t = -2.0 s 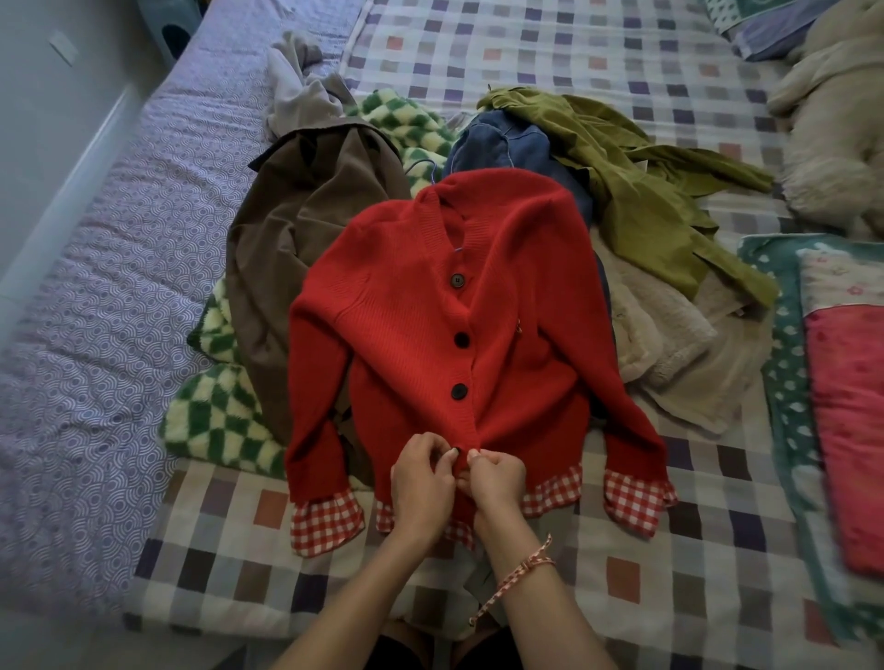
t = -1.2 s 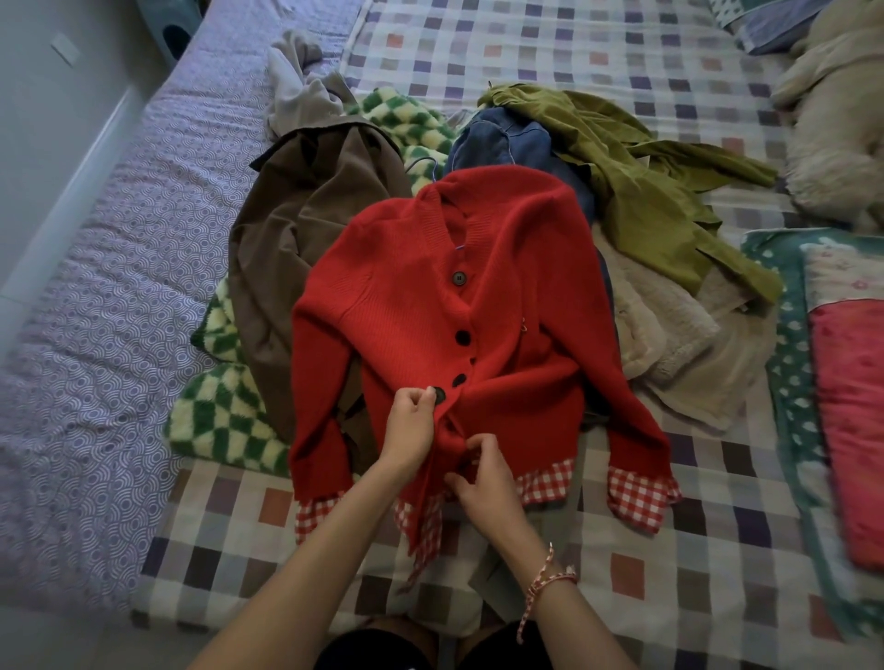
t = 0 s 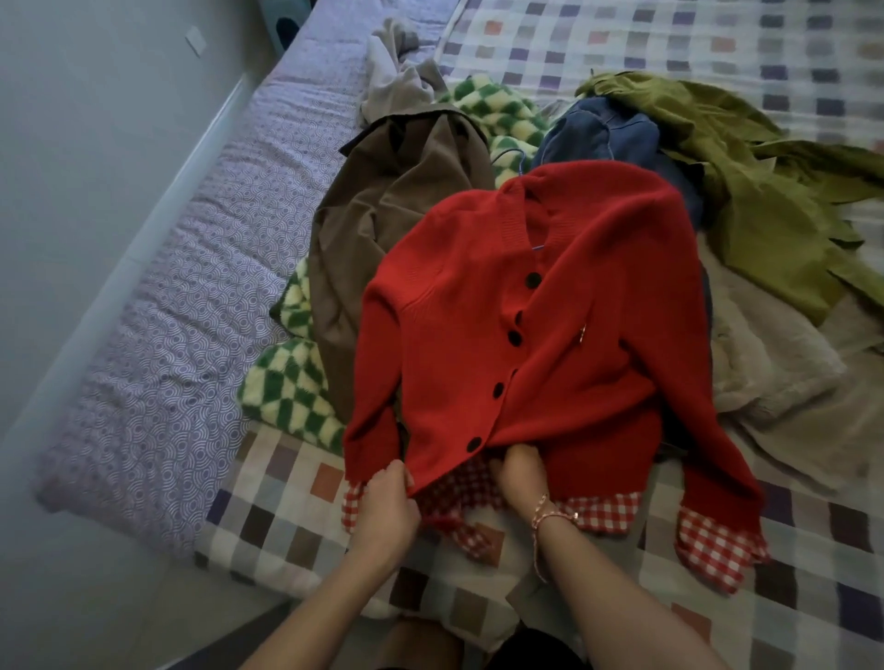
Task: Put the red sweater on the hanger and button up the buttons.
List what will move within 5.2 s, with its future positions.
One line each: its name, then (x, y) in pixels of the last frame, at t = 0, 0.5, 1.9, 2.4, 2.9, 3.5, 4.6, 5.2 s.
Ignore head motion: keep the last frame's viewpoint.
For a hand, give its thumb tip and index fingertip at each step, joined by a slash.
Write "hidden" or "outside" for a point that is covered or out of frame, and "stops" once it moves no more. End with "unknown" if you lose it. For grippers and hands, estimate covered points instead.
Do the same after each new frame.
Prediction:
red buttoned cardigan sweater: (532, 334) (526, 348) (533, 340) (533, 343) (532, 345) (535, 344) (534, 345) (538, 352)
left hand: (401, 495)/(412, 489) (486, 543)/(490, 537) (503, 520)/(508, 528) (499, 527)/(503, 543) (499, 525)/(508, 534) (477, 471)/(484, 482) (480, 514)/(494, 536) (500, 509)/(509, 529)
right hand: (501, 459)/(502, 456) (503, 541)/(498, 537) (511, 503)/(516, 509) (515, 528)/(509, 532) (506, 502)/(512, 508) (525, 488)/(517, 487) (535, 537)/(532, 533) (533, 551)/(526, 535)

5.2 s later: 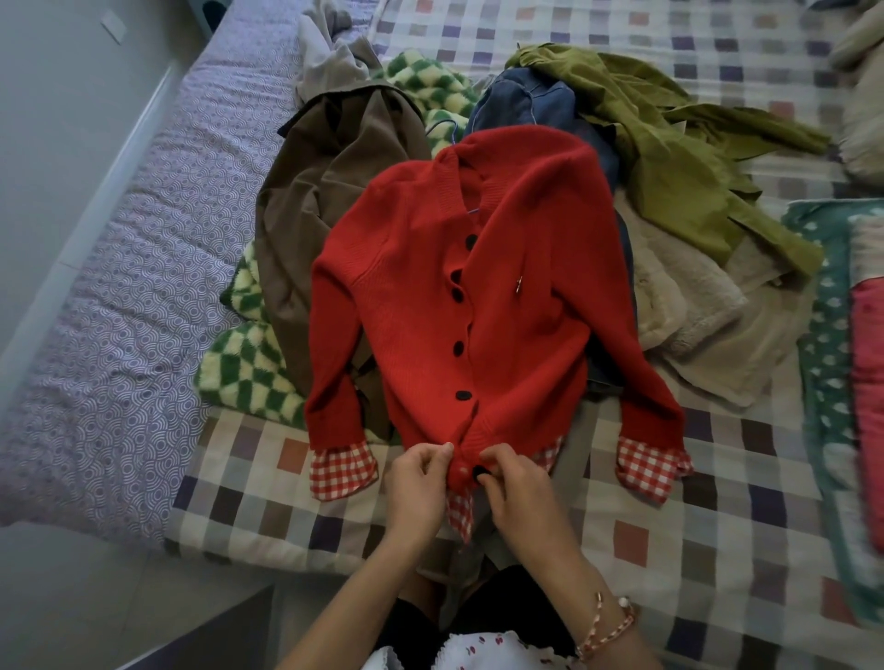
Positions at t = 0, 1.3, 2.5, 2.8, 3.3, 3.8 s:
red buttoned cardigan sweater: (472, 297) (474, 293) (473, 302) (476, 280) (454, 236) (352, 222)
purple wire hanger: (474, 210) (474, 210) (474, 210) (455, 137) (442, 75) outside
left hand: (448, 440)/(457, 457) (485, 460)/(473, 425) (421, 209)/(420, 213) (444, 177)/(420, 150) (385, 108)/(385, 128) (90, 114)/(99, 168)
right hand: (480, 472)/(473, 460) (486, 441)/(483, 457) (505, 175)/(498, 177) (466, 152)/(467, 127) (442, 85)/(418, 60) outside

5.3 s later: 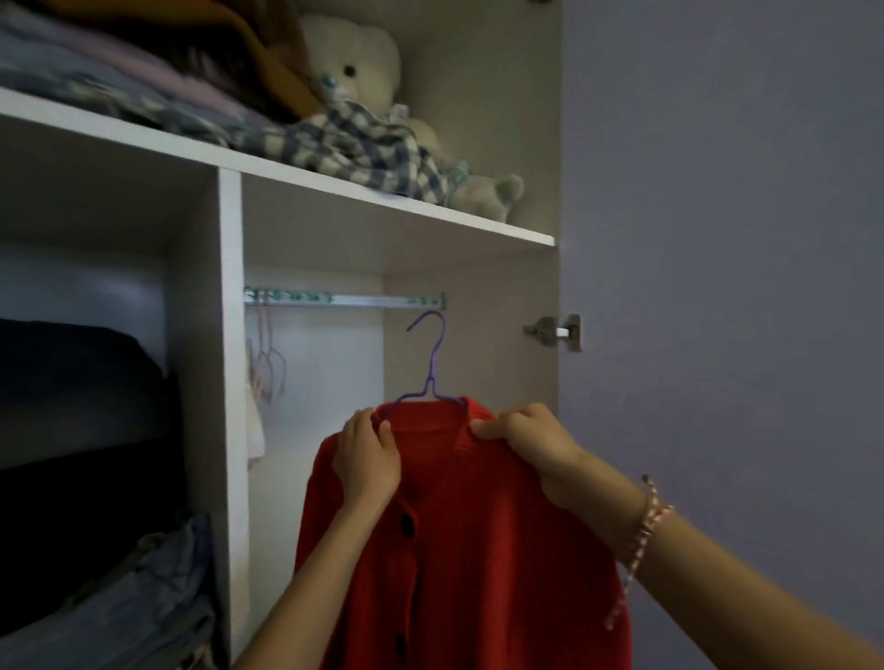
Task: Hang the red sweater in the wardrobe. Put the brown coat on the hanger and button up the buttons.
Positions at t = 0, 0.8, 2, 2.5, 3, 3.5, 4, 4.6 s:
red buttoned cardigan sweater: (463, 553) (414, 407) (433, 384) (433, 384) (433, 384) (433, 384) hidden hidden
purple wire hanger: (431, 384) (407, 296) (424, 331) (424, 331) (424, 331) hidden hidden hidden
pink wire hanger: hidden hidden (287, 345) (299, 361) (389, 402) outside hidden hidden
left hand: (377, 423)/(369, 413) (396, 326)/(401, 335) (346, 392)/(345, 364) (321, 404)/(316, 375) (400, 442)/(395, 456) outside unknown
right hand: (471, 435)/(472, 442) (413, 314)/(414, 320) (269, 357)/(265, 369) (314, 363)/(309, 371) (414, 404)/(407, 408) outside unknown

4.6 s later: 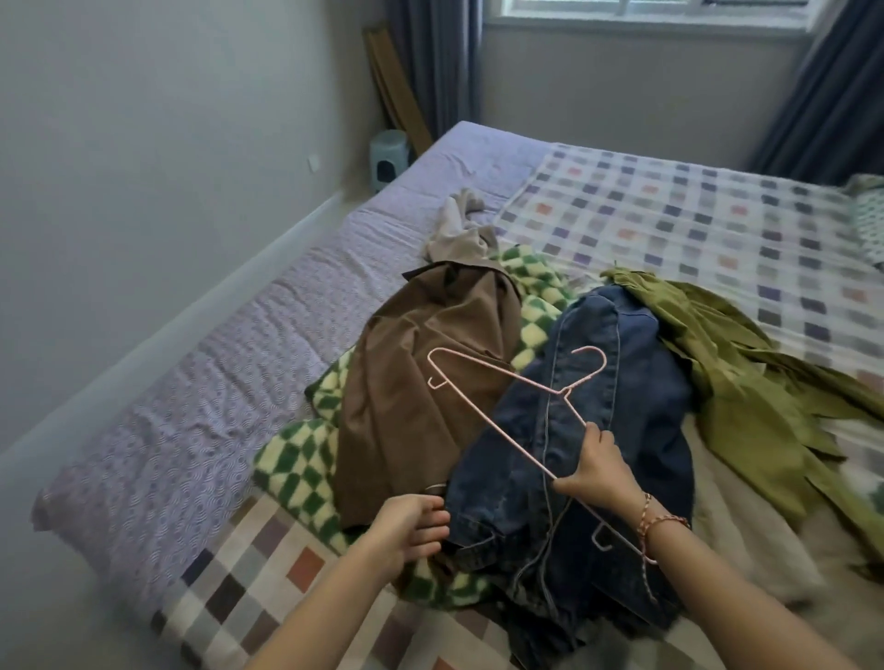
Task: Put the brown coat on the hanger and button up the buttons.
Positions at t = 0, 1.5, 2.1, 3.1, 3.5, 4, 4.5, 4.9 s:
pink wire hanger: (541, 421) (581, 281) (456, 162) (490, 397) (454, 383) (365, 427) (284, 488) (257, 410)
brown blazer coat: (421, 387) (417, 363) (176, 298) (346, 512) (304, 495) (301, 521) (224, 571) (237, 543)
left hand: (432, 504)/(444, 505) (399, 265)/(409, 267) outside (148, 440)/(160, 404) (166, 416)/(82, 361) (54, 382)/(87, 389) (122, 421)/(175, 429) (145, 442)/(140, 407)
right hand: (548, 486)/(581, 433) (616, 247)/(611, 268) outside/(492, 54) (479, 304)/(490, 311) (464, 299)/(467, 297) (324, 382)/(359, 374) (232, 450)/(216, 404) (229, 367)/(232, 374)

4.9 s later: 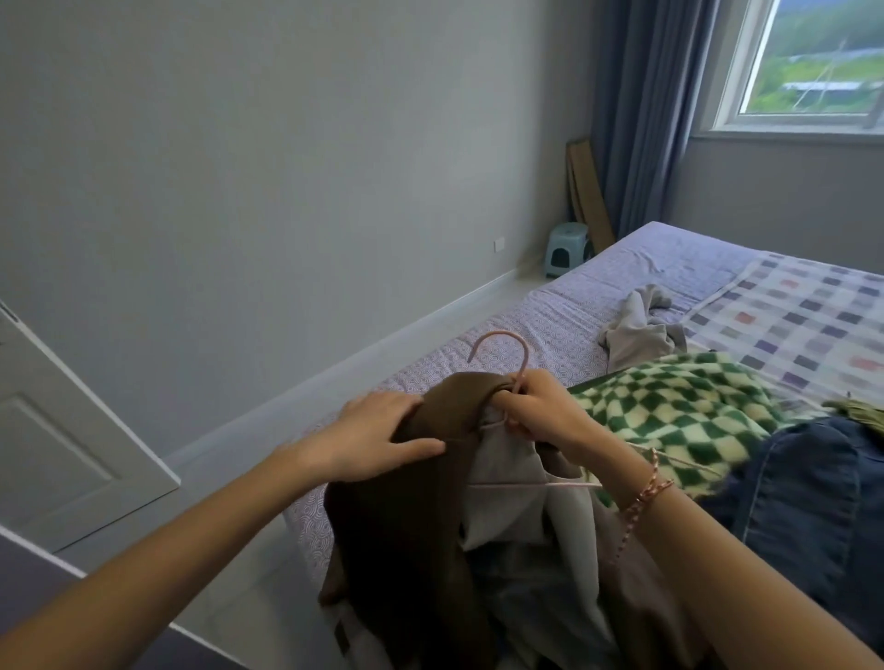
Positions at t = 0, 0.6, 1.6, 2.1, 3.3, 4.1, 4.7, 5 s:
pink wire hanger: (514, 442) (429, 412) (436, 306) (404, 329) (289, 185) (320, 235) (310, 240) (302, 200)
brown blazer coat: (463, 546) (444, 532) (425, 422) (396, 426) (316, 286) (350, 355) (334, 374) (318, 328)
left hand: (445, 441)/(424, 415) (363, 376)/(369, 379) (353, 292)/(347, 310) (319, 313)/(308, 323) (198, 180)/(218, 201) (129, 208)/(134, 197) (241, 229)/(228, 258) (211, 203)/(222, 223)
right hand: (495, 404)/(504, 409) (600, 490)/(595, 460) (581, 240)/(615, 241) (503, 272)/(550, 261) (374, 170)/(375, 163) (412, 207)/(420, 212) (419, 202)/(426, 213) (395, 30)/(400, 44)

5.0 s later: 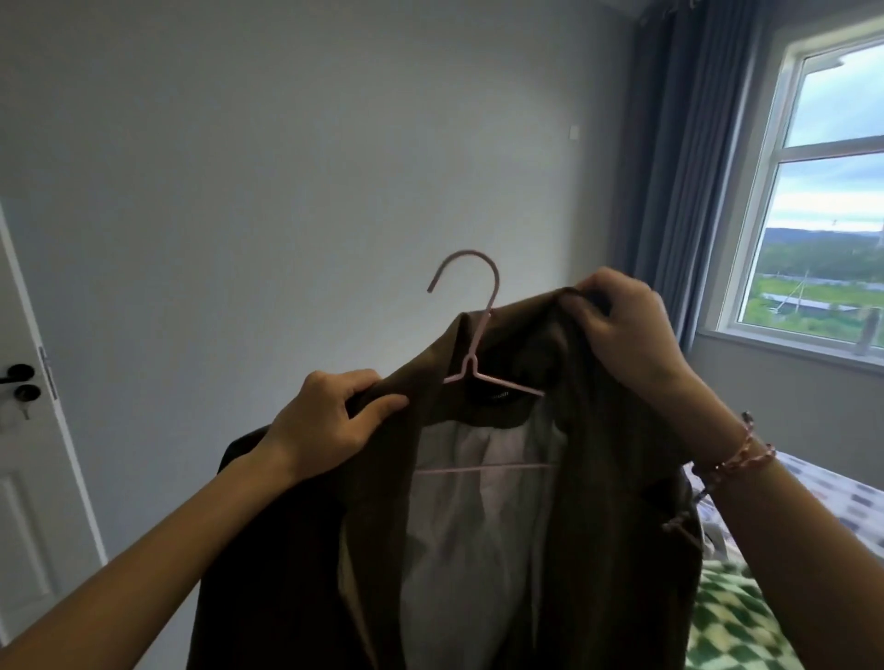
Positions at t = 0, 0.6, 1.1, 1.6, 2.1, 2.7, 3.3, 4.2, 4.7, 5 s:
pink wire hanger: (472, 403) (416, 410) (417, 408) (391, 349) (437, 346) (708, 554) outside outside stops
brown blazer coat: (463, 518) (417, 534) (433, 523) (404, 471) (498, 592) outside outside outside outside outside
left hand: (407, 398)/(395, 406) (358, 361)/(337, 397) (359, 413)/(348, 416) (322, 325)/(310, 329) (258, 622)/(169, 548) outside outside outside outside outside
right hand: (561, 295)/(561, 303) (459, 396)/(474, 407) (459, 385)/(468, 371) (452, 360)/(451, 365) (538, 358)/(547, 352) (782, 587)/(797, 592) outside outside outside outside

